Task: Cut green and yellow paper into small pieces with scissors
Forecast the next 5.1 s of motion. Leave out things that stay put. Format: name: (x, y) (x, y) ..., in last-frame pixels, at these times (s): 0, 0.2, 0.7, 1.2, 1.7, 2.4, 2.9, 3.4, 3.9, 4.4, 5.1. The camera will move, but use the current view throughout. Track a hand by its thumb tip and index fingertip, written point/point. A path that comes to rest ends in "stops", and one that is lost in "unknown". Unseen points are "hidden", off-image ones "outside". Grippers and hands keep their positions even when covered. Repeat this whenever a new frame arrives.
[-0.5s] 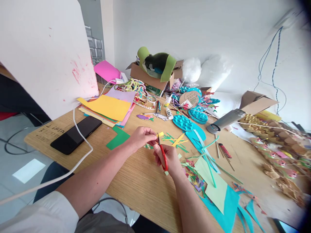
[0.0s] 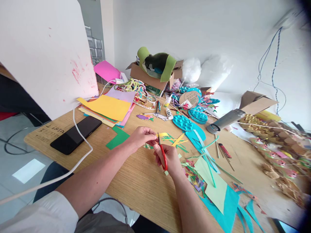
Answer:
yellow paper strip: (163, 135) (164, 135) (165, 137) (165, 138) (165, 137) (172, 140) (171, 141) (173, 146) (166, 143) hidden hidden

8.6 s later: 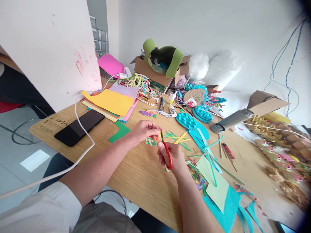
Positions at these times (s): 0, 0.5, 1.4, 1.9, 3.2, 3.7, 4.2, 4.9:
red-handled scissors: (167, 150) (167, 149) (167, 150) (170, 148) (175, 143) (170, 143) (170, 143) (180, 141)
yellow paper strip: hidden hidden hidden hidden hidden (158, 129) (158, 127) (165, 129)
left hand: (161, 132)/(159, 134) (161, 133)/(159, 134) (161, 133)/(159, 134) (162, 132)/(159, 134) (163, 140)/(161, 142) (161, 128)/(160, 131) (160, 125)/(161, 127) (167, 135)/(161, 149)
right hand: (154, 143)/(159, 155) (154, 143)/(159, 155) (154, 144)/(160, 156) (158, 141)/(161, 151) (163, 139)/(163, 143) (160, 143)/(160, 147) (160, 139)/(160, 146) (167, 137)/(167, 136)

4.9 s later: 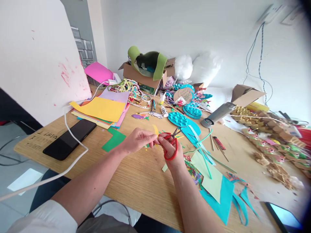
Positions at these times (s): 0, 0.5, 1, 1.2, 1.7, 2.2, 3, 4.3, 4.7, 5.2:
red-handled scissors: (172, 140) (174, 141) (155, 150) (156, 151) (158, 150) stops
yellow paper strip: (156, 131) (158, 128) (144, 120) (145, 120) (145, 124) (146, 126) (148, 129) stops
left hand: (157, 136)/(154, 151) (162, 144)/(156, 145) (150, 127)/(147, 128) (151, 128)/(148, 130) (154, 133)/(152, 135) (155, 134)/(153, 137) (155, 135)/(153, 137) (154, 136)/(151, 138) stops
right hand: (159, 137)/(159, 137) (161, 137)/(163, 136) (145, 147)/(151, 157) (145, 147)/(149, 156) (147, 144)/(149, 155) (149, 142)/(148, 154) (148, 143)/(149, 154) (147, 144)/(150, 155) stops

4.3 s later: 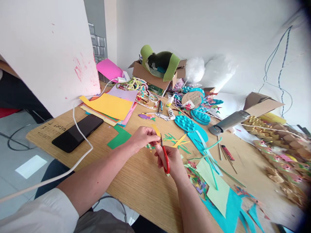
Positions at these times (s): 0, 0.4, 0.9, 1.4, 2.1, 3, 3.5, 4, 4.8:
yellow paper strip: (157, 131) (157, 131) (157, 132) (159, 130) (159, 131) (163, 131) (162, 133) (162, 133) (165, 134)

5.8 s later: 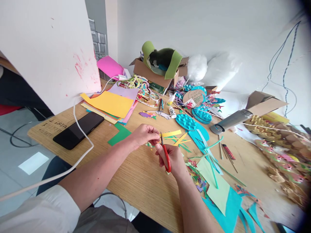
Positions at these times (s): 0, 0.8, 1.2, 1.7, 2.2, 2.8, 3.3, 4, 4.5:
yellow paper strip: (171, 133) (170, 135) (174, 137) (175, 142) (179, 148) (173, 147) (178, 149) (180, 149) (180, 150)

